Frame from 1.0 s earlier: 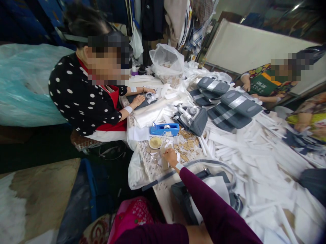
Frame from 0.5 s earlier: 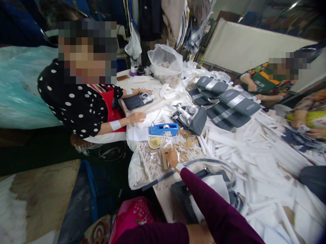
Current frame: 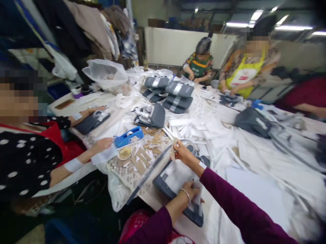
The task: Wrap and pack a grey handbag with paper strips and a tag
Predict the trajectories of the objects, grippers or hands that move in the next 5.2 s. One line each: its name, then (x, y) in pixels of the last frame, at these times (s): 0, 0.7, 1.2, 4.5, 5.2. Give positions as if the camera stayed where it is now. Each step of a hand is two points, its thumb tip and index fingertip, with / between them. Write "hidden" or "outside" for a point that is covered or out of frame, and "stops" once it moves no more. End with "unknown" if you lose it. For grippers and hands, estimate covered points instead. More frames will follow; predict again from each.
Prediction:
grey handbag with straps: (179, 184) (184, 175) (185, 177) hidden (183, 175)
brown cardboard strip: (173, 151) (209, 191) (207, 187) (205, 187) hidden
left hand: (204, 188)/(202, 187) (210, 188)/(198, 181) (210, 188)/(200, 183) unknown
right hand: (174, 146)/(172, 144) (215, 193)/(214, 192) (209, 187)/(210, 182) (212, 184)/(203, 184) unknown

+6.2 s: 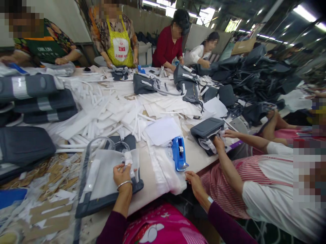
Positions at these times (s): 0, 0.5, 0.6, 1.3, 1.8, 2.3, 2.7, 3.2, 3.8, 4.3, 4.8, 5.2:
grey handbag with straps: (111, 176) (107, 181) (106, 181) (105, 183) (107, 180) (108, 178) (108, 179) (111, 181) (94, 185) (88, 194) (89, 202) (97, 200)
piece of clear tape: (184, 172) (147, 175) (129, 170) (127, 168) (129, 163) (127, 162) hidden hidden hidden hidden hidden hidden
left hand: (131, 164)/(123, 166) (128, 167)/(122, 169) (128, 168)/(122, 168) (127, 169)/(125, 168) (127, 167)/(125, 167) (127, 167)/(125, 166) (127, 167)/(125, 164) (88, 174)/(92, 167) unknown
right hand: (186, 175)/(186, 175) (151, 175)/(153, 177) (133, 169)/(134, 170) (129, 166)/(131, 167) (135, 164)/(132, 160) (132, 164)/(130, 159) (123, 167)/(125, 161) (124, 164)/(128, 157) (108, 175)/(110, 169) (41, 198)/(48, 194) (71, 160)/(74, 163) (100, 164)/(100, 174)

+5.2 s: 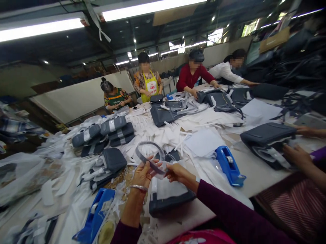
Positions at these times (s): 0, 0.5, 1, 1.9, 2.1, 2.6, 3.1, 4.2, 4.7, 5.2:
grey handbag with straps: (170, 190) (170, 188) (170, 185) (168, 184) (168, 182) (164, 184) (165, 184) (166, 180) (168, 179) (169, 181)
left hand: (149, 161)/(151, 157) (156, 163)/(157, 159) unknown
right hand: (164, 165)/(165, 173) (163, 168)/(162, 170) (161, 162)/(157, 162) (158, 171)/(158, 166) (159, 165)/(160, 170) (160, 168)/(159, 172) (162, 172)/(159, 175) (159, 178)/(158, 175) (160, 177)/(158, 176) (165, 180)/(162, 176)

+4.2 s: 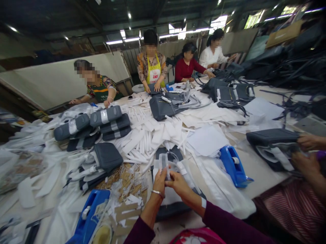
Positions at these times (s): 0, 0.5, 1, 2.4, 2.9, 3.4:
grey handbag with straps: (173, 186) (175, 185) (175, 185) (173, 185) (166, 186) (165, 187)
left hand: (164, 166)/(168, 166) (165, 163)/(170, 167) (167, 163)/(168, 166) (168, 177)/(168, 175) (162, 180)/(166, 179) (157, 182)/(159, 181)
right hand: (166, 184)/(164, 181) (167, 182)/(164, 181) (170, 184)/(167, 180) (172, 185)/(168, 178) (166, 180)/(167, 179) (163, 177)/(163, 178)

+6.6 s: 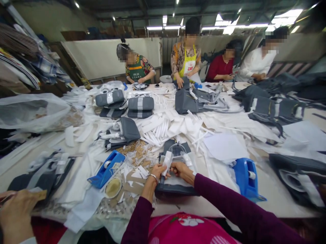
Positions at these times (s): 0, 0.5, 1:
right hand: (171, 167)/(172, 169) (176, 172)/(174, 166) (167, 163)/(166, 166)

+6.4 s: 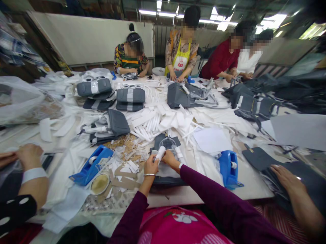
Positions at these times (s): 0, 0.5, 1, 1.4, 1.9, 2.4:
grey handbag with straps: (167, 164) (168, 165) (169, 165) (170, 164) (173, 174) (175, 176)
left hand: (157, 160)/(157, 157) (159, 158)/(158, 157) (151, 157)/(147, 157) (158, 155)/(155, 154) (158, 161)/(150, 147) (160, 162)/(154, 147)
right hand: (160, 161)/(162, 156) (155, 155)/(158, 156) (185, 154)/(184, 149) (179, 155)/(179, 155) (187, 160)/(186, 155) (189, 163)/(187, 156)

